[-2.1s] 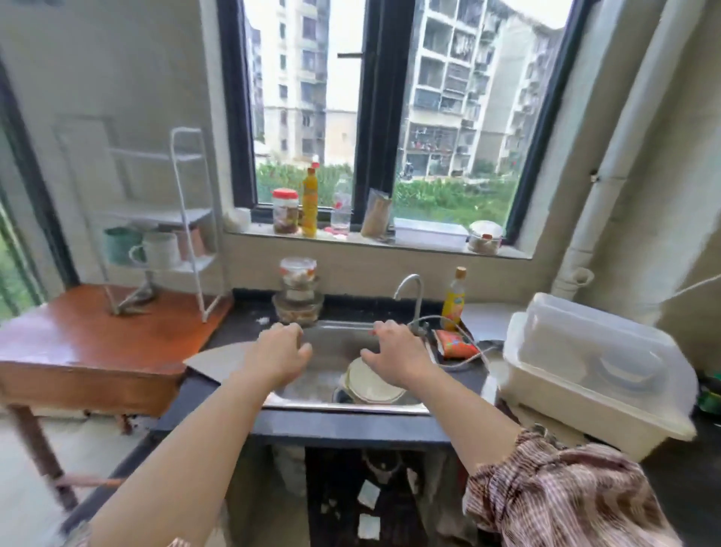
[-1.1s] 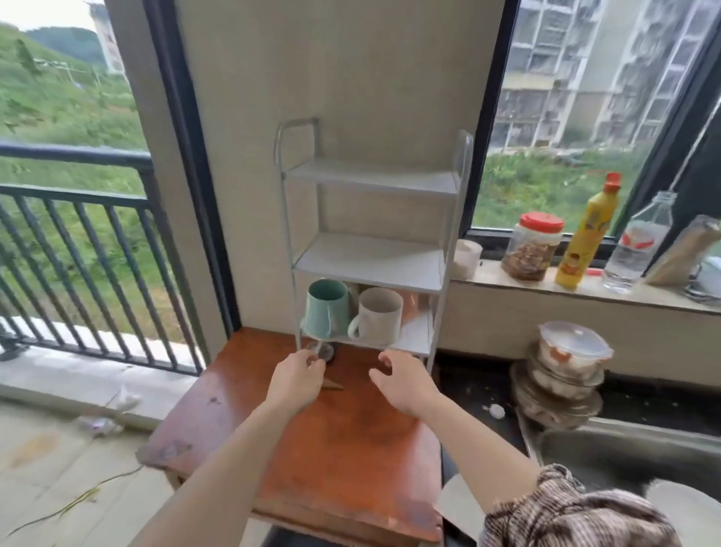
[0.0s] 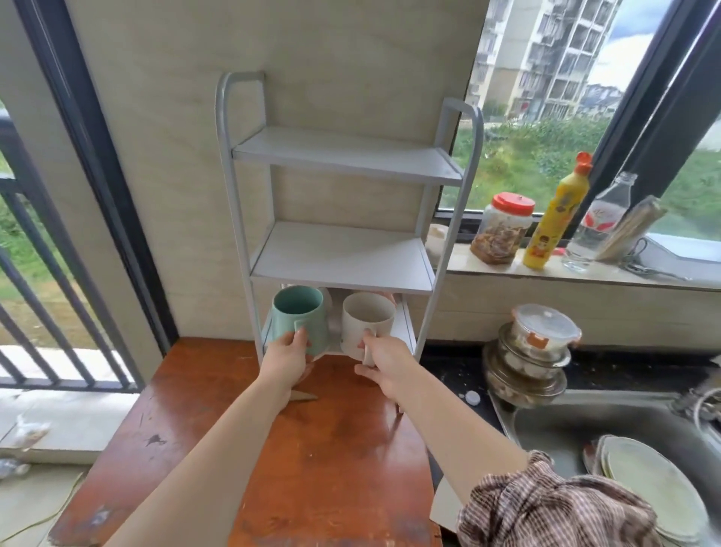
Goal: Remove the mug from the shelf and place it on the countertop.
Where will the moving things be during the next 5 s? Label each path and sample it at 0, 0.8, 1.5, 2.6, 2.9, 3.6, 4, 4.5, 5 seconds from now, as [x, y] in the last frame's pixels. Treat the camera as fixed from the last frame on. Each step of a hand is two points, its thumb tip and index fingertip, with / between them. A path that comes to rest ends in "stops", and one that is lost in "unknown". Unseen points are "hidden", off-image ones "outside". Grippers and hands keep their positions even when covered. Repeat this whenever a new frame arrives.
mint green mug: [299, 317] [591, 493] outside hidden hidden hidden hidden hidden hidden
wide white mug: [367, 321] outside hidden hidden hidden hidden hidden hidden hidden
left hand: [300, 323]/[306, 331] [591, 504]/outside outside unknown
right hand: [364, 332]/[359, 339] outside unknown

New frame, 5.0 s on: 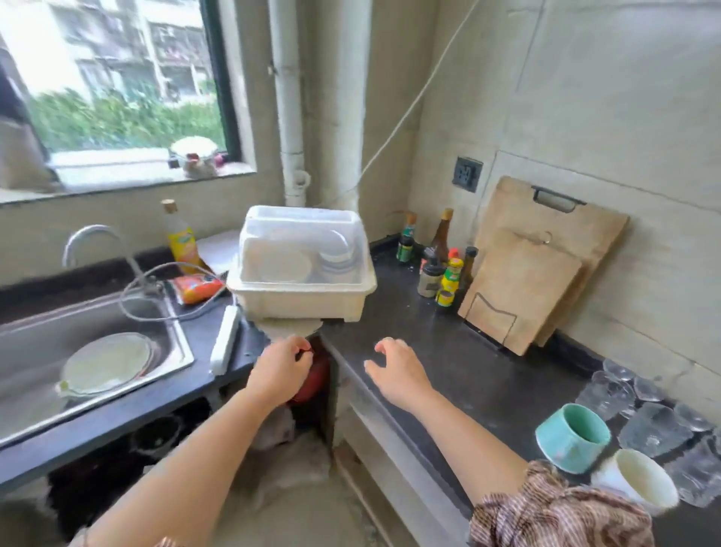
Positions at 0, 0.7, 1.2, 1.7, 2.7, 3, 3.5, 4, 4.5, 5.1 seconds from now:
slim white mug: hidden outside outside outside outside outside outside outside [66, 442] [528, 510]
salmon pink mug: hidden outside outside outside outside outside outside outside [148, 499] outside
left hand: [308, 351]/[308, 349] outside outside outside outside outside outside outside [69, 437]/[64, 482] [513, 492]/[498, 532]
right hand: [368, 358]/[376, 346] outside outside outside outside outside outside outside [147, 513]/outside outside

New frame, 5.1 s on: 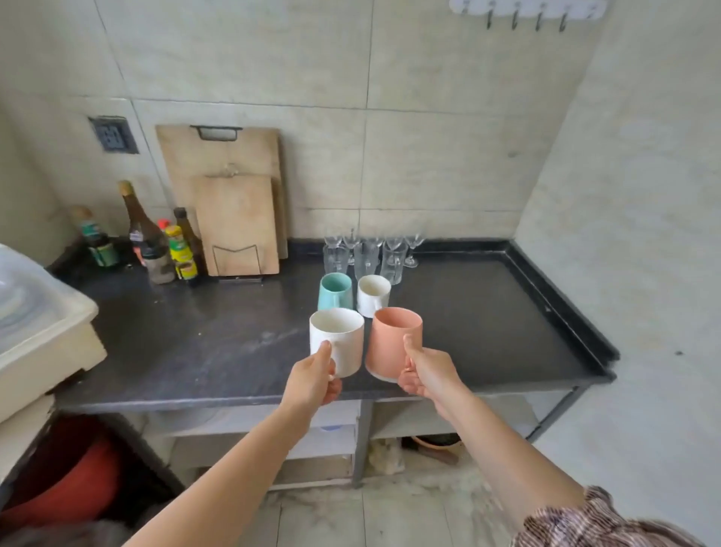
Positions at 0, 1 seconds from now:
slim white mug: [337, 341] [418, 283]
salmon pink mug: [394, 343] [450, 279]
left hand: [325, 341]/[333, 370] [413, 292]/[419, 305]
right hand: [404, 335]/[403, 364] [457, 277]/[456, 293]

